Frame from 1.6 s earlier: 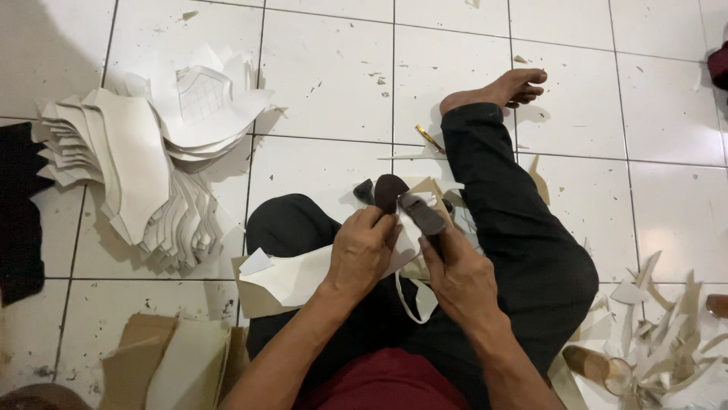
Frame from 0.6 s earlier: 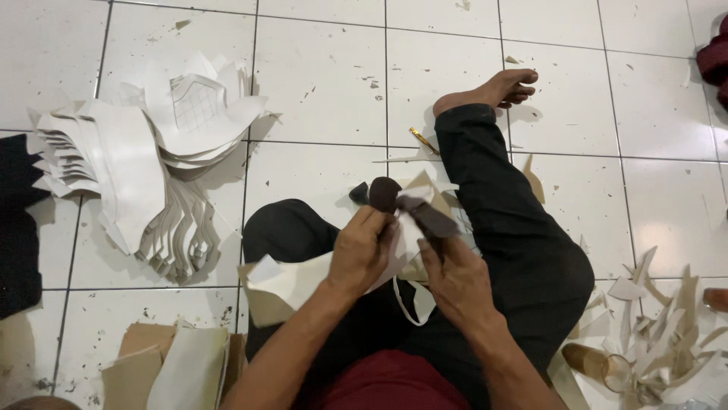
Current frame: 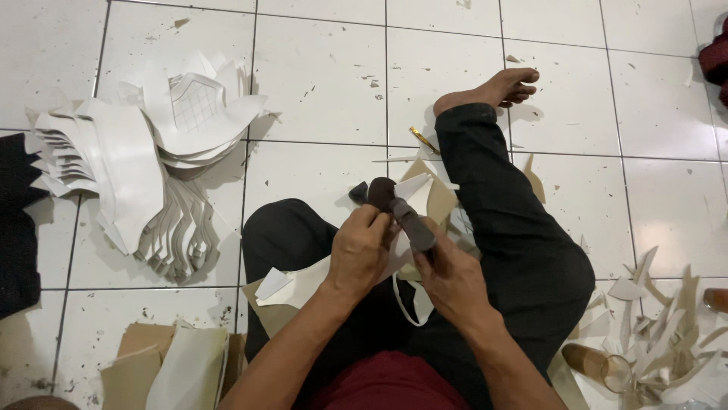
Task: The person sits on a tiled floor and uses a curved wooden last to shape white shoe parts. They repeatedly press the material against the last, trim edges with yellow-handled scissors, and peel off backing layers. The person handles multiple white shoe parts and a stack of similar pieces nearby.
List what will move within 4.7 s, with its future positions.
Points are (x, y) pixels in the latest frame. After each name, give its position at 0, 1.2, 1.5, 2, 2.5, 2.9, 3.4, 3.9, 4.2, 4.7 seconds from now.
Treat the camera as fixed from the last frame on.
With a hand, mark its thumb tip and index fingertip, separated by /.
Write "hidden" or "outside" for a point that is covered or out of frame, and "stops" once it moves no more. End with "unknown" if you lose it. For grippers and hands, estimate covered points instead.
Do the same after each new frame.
metal-headed hammer: (414, 225) (424, 216) (427, 215) (418, 222) (426, 233) (420, 213) (415, 223) (428, 220) (427, 230) (418, 212)
white shoe upper with tan lining: (392, 245) (400, 240) (398, 244) (391, 248) (390, 249) (402, 234) (400, 239) (399, 236) stops
left hand: (394, 227)/(388, 233) (395, 220)/(394, 219) (394, 230)/(389, 226) (391, 238)/(383, 230) (388, 238)/(378, 242) (391, 219)/(391, 213) (392, 226)/(386, 227) (387, 236)/(385, 234) (386, 235)/(380, 239) (394, 227)/(387, 222)
right hand: (418, 258)/(424, 228) (420, 247)/(424, 226) (418, 240)/(431, 222) (416, 260)/(415, 245) (418, 267)/(412, 251) (412, 241)/(422, 234) (414, 252)/(420, 240) (418, 250)/(419, 231) (414, 258)/(418, 250) (412, 244)/(422, 233)

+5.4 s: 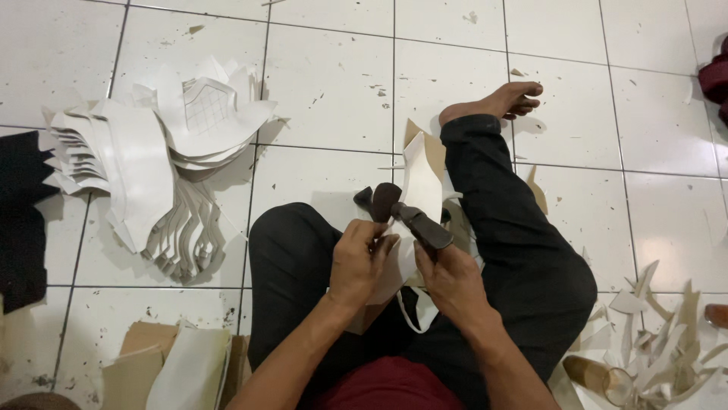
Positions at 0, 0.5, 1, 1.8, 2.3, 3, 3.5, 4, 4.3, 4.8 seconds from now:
white shoe upper with tan lining: (405, 241) (406, 237) (407, 234) (406, 235) (405, 240) (405, 233) (405, 234) (411, 215) (405, 227) (404, 230)
left hand: (396, 241)/(387, 238) (396, 239)/(386, 244) (401, 230)/(393, 223) (395, 241)/(388, 237) (397, 234)/(392, 236) (397, 229)/(389, 233) (393, 242)/(387, 238) (391, 240)/(385, 246) (399, 220)/(392, 222) (399, 229)/(389, 233)
right hand: (420, 261)/(423, 251) (420, 267)/(425, 263) (415, 245)/(427, 243) (415, 258)/(423, 245) (414, 256)/(420, 249) (417, 251)/(426, 251) (419, 255)/(429, 250) (423, 257)/(425, 247) (418, 250)/(422, 242) (419, 246)/(427, 251)

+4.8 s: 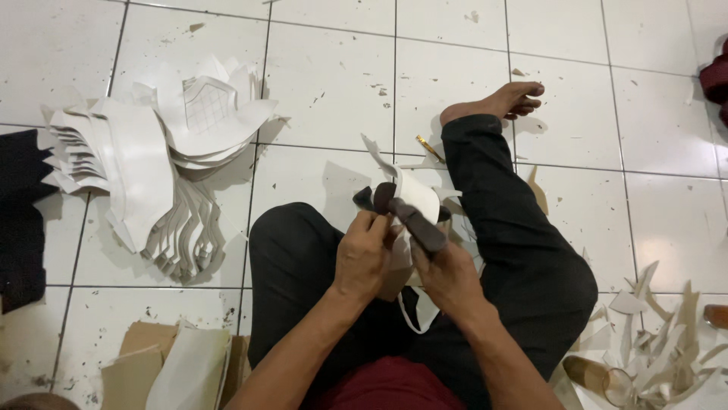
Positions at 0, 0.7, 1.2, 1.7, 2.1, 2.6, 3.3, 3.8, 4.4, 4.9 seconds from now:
metal-headed hammer: (421, 227) (422, 233) (437, 220) (429, 224) (423, 223) (428, 230) (436, 217) (423, 225) (429, 235) (427, 227)
white shoe upper with tan lining: (405, 230) (404, 234) (407, 224) (406, 225) (403, 231) (402, 229) (407, 217) (406, 207) (412, 204) (411, 201)
left hand: (400, 230)/(390, 234) (396, 240)/(386, 244) (398, 226)/(393, 230) (398, 234)/(391, 235) (399, 242)/(389, 235) (396, 242)/(385, 244) (401, 236)/(393, 230) (399, 244)/(389, 234) stops
right hand: (420, 247)/(428, 251) (417, 255)/(423, 253) (426, 249)/(431, 242) (417, 251)/(424, 258) (420, 255)/(427, 253) (424, 259)/(427, 242) (419, 249)/(423, 235) (411, 253)/(424, 253) (420, 263)/(430, 257) (426, 260)/(434, 257)

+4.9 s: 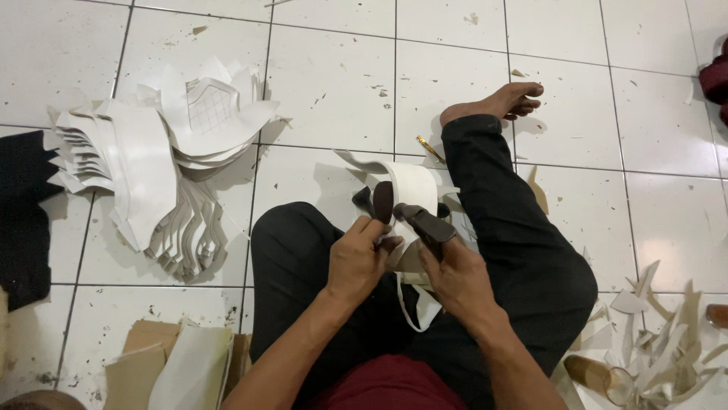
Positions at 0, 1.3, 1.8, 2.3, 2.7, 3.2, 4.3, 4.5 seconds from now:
metal-headed hammer: (427, 224) (481, 232) hidden hidden hidden hidden hidden hidden
white shoe upper with tan lining: (411, 199) (399, 223) (432, 216) (462, 284) (495, 257) (484, 262) (445, 271) (455, 257)
left hand: (401, 246)/(390, 241) (383, 230)/(374, 228) (382, 233)/(410, 200) (471, 284)/(456, 278) (465, 325)/(458, 274) (463, 299)/(461, 273) (392, 270)/(395, 272) (393, 267)/(389, 255)
right hand: (426, 257)/(434, 255) (471, 249)/(472, 259) (438, 271)/(447, 244) (448, 326)/(444, 286) (497, 281)/(481, 259) (467, 307)/(460, 273) (499, 278)/(495, 250) (485, 282)/(485, 251)

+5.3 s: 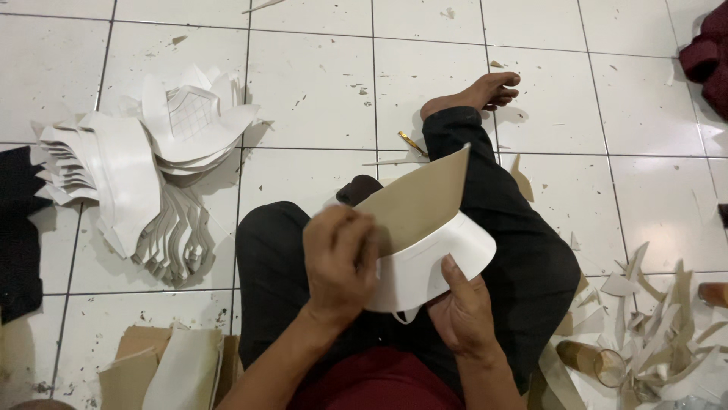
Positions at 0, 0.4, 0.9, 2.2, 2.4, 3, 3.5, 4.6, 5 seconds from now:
white shoe upper with tan lining: (421, 237) (422, 238) (423, 248) (412, 255) (425, 256) (425, 253) (427, 255) (411, 274) (413, 274)
left hand: (376, 235)/(372, 225) (419, 275)/(405, 248) (422, 284)/(401, 260) (405, 277)/(393, 280) (406, 280)/(395, 285) (411, 276)/(402, 278) (396, 275)/(399, 273) (396, 280)/(399, 282) (429, 287)/(414, 281)
right hand: (448, 267)/(443, 236) (429, 276)/(431, 241) (432, 282)/(432, 248) (461, 270)/(438, 242) (460, 279)/(466, 243) (456, 278)/(455, 246) (462, 277)/(453, 260) (452, 274)/(451, 257) (452, 278)/(452, 262)

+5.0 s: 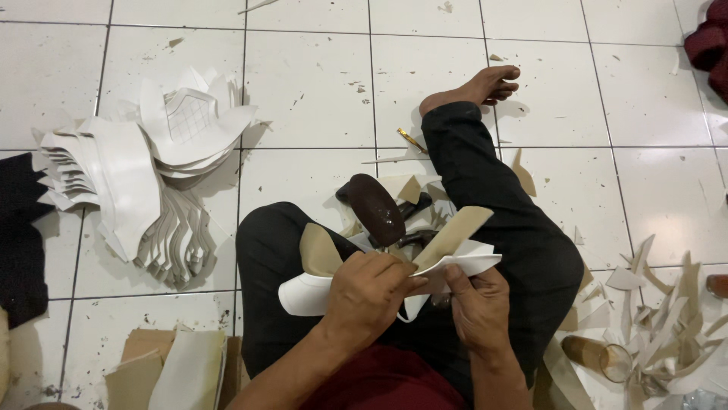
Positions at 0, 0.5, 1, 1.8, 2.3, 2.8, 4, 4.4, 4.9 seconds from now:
white shoe upper with tan lining: (412, 271) (400, 275) (403, 274) (414, 276) (392, 290) (448, 283) (358, 248) (360, 250) (352, 241)
left hand: (427, 284)/(413, 278) (438, 289)/(424, 278) (433, 281)/(426, 282) (439, 263)/(419, 281) (457, 261)/(447, 270) (438, 291)/(422, 293) (347, 280)/(344, 249) (363, 276)/(367, 259) (375, 273)/(370, 258)
right hand: (452, 274)/(452, 258) (451, 279)/(459, 269) (450, 276)/(457, 254) (436, 288)/(438, 265) (430, 303)/(437, 265) (481, 279)/(480, 252) (478, 263)/(493, 242) (406, 292)/(403, 284) (399, 292)/(401, 284)

